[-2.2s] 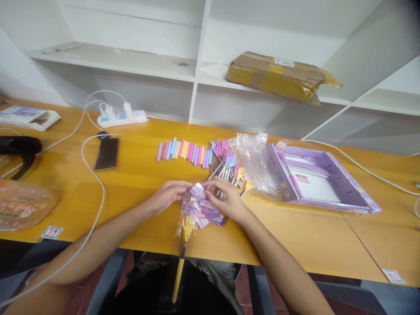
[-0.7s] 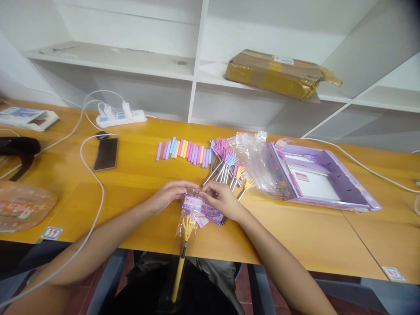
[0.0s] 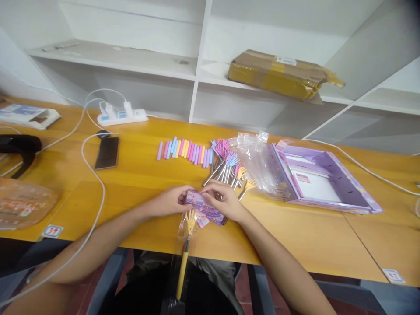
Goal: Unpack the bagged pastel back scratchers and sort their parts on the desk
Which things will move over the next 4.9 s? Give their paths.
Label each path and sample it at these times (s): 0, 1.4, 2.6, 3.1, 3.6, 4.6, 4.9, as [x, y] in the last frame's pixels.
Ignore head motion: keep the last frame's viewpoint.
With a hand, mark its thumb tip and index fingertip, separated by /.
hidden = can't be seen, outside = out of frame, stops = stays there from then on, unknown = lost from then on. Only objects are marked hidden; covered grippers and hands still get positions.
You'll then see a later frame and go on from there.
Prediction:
yellow back scratcher in clear bag: [186, 248] [187, 247] [197, 227] [274, 149] [291, 168] [293, 171] [293, 171]
small purple label card: [195, 199] [196, 198] [187, 181] [243, 159] [283, 144] stops
left hand: [195, 208]/[197, 198] [196, 203]/[196, 198] [193, 196]/[190, 178] [179, 175]/[182, 171] [181, 177]/[184, 175] [159, 155]/[161, 152] [154, 157]/[154, 154]
right hand: [203, 193]/[201, 195] [195, 204]/[199, 198] [202, 204]/[197, 194] [266, 160]/[261, 152] [298, 171]/[295, 167] [259, 167]/[253, 166] [250, 167]/[245, 167]

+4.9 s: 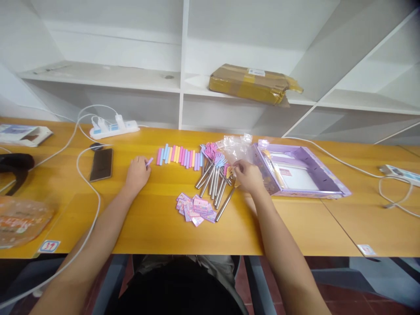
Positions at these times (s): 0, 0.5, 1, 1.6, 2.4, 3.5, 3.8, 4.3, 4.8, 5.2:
purple handle sleeve: [149, 163] [163, 169] [177, 183] [178, 183] [176, 186] [175, 189] [175, 186] [177, 190] stops
purple-clawed telescopic back scratcher: hidden hidden [212, 174] [204, 173] [201, 177] [195, 184] [196, 181] [199, 185] stops
left hand: [148, 165]/[149, 162] [162, 173]/[165, 169] [178, 184]/[183, 181] [179, 185]/[185, 180] [179, 187]/[184, 184] [180, 190]/[182, 189] [180, 188]/[182, 185] [183, 192]/[183, 189] stops
right hand: [237, 167]/[233, 167] [215, 172]/[213, 169] [221, 172]/[215, 168] [218, 172]/[209, 168] [219, 174]/[208, 170] [208, 181]/[197, 179] [208, 181]/[199, 173] [214, 171]/[211, 179] [209, 177]/[204, 181] [208, 176]/[203, 178]

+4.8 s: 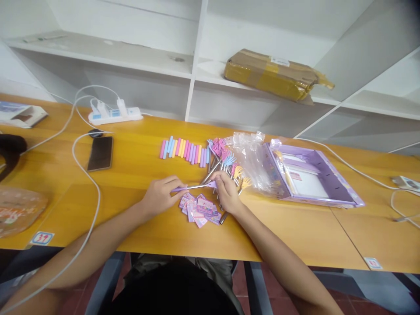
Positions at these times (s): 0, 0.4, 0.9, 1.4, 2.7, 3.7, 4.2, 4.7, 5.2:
purple handle sleeve: [178, 190] [182, 189] [180, 203] [119, 218] [184, 236] [117, 201] [134, 212] [151, 222] [181, 233]
purple-clawed telescopic back scratcher: [200, 186] [202, 185] [204, 208] [217, 231] [208, 237] [222, 222] [236, 229] [230, 227] [208, 234]
left hand: [187, 191]/[185, 188] [190, 192]/[188, 187] [181, 205]/[183, 204] [124, 214]/[128, 213] [184, 240]/[187, 234] [121, 206]/[127, 203] [132, 217]/[136, 210] [150, 227]/[156, 220] [181, 239]/[186, 233]
right hand: [217, 176]/[210, 180] [216, 175]/[210, 176] [205, 212]/[203, 213] [314, 248]/[301, 240] [229, 240]/[222, 231] [308, 240]/[292, 238] [334, 245]/[325, 237] unknown

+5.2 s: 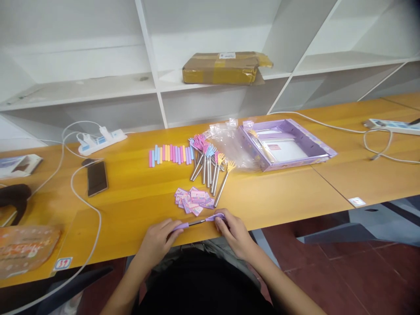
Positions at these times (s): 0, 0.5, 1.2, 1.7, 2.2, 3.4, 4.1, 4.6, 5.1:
purple handle sleeve: [180, 227] [182, 227] [128, 224] [130, 228] [184, 223] [166, 175] [169, 181] [172, 186] [203, 170]
purple-clawed telescopic back scratcher: [203, 220] [204, 221] [214, 209] [215, 208] [207, 211] [174, 161] [177, 165] [180, 168] [214, 145]
long clear plastic bag: hidden hidden hidden hidden hidden [241, 145] [179, 182] [168, 199] [168, 189]
left hand: [181, 232]/[185, 226] [182, 229]/[180, 230] [130, 227]/[132, 224] [131, 231]/[135, 225] [180, 226]/[181, 220] [169, 173]/[172, 177] [187, 194]/[188, 180] [182, 185]/[182, 194] [168, 177]/[169, 181]
right hand: [218, 218]/[214, 221] [219, 216]/[215, 224] [295, 193]/[289, 199] [290, 195]/[288, 196] unknown

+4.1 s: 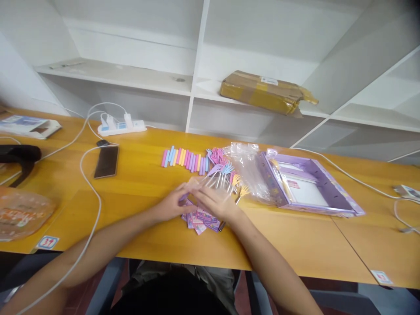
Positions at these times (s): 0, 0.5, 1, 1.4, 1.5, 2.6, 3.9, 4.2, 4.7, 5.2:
purple handle sleeve: [181, 185] [184, 192] [220, 185] [210, 200] [210, 200] [213, 196] [201, 189] [194, 189] [195, 188] [180, 192]
purple-clawed telescopic back scratcher: [194, 171] [197, 176] [241, 163] [192, 191] [192, 191] [198, 187] [180, 178] [173, 181] [168, 179] [157, 181]
long clear plastic bag: [192, 190] [176, 204] [179, 194] [171, 186] [171, 186] [178, 183] [160, 175] [148, 171] [156, 173] [159, 180]
left hand: [197, 206]/[201, 190] [195, 195]/[191, 203] [182, 182]/[181, 186] [168, 170]/[169, 175] unknown
right hand: [201, 198]/[193, 191] [203, 183]/[204, 181] [232, 170]/[225, 175] [199, 197]/[192, 195] [199, 197]/[193, 197] [202, 190]/[205, 201] [202, 192]/[203, 199] [200, 192]/[198, 192] [204, 194]/[209, 191] [194, 203]/[197, 195]

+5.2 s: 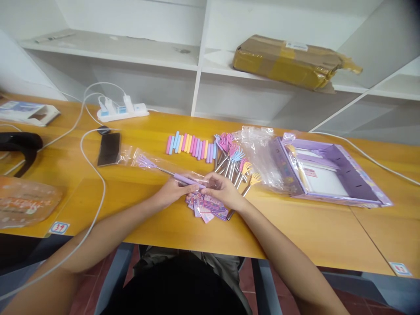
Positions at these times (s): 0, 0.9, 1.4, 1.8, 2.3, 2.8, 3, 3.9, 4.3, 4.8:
purple handle sleeve: [186, 180] [189, 181] [190, 183] [190, 184] [192, 187] [193, 184] [197, 191] [187, 256] [186, 259] [185, 274]
purple-clawed telescopic back scratcher: [161, 169] [170, 164] [170, 165] [165, 167] [172, 166] [174, 160] [188, 164] [190, 220] [189, 223] [190, 234]
long clear plastic bag: [163, 168] [171, 165] [169, 164] [165, 167] [171, 165] [174, 160] [188, 167] [190, 229] [188, 231] [189, 246]
left hand: [200, 186]/[199, 184] [202, 189]/[199, 190] [206, 200]/[204, 196] [204, 197]/[202, 190] [204, 201]/[204, 196] [203, 198]/[200, 194] [202, 209]/[198, 207] [197, 181]/[195, 179] [194, 177]/[192, 179] [195, 179]/[196, 180]
right hand: [201, 192]/[204, 184] [205, 191]/[205, 189] [202, 194]/[203, 191] [203, 191]/[205, 189] [201, 191]/[209, 196] [205, 185]/[212, 196] [210, 181]/[207, 186] [210, 182]/[210, 187] [206, 209]/[210, 195] [207, 191]/[212, 190]

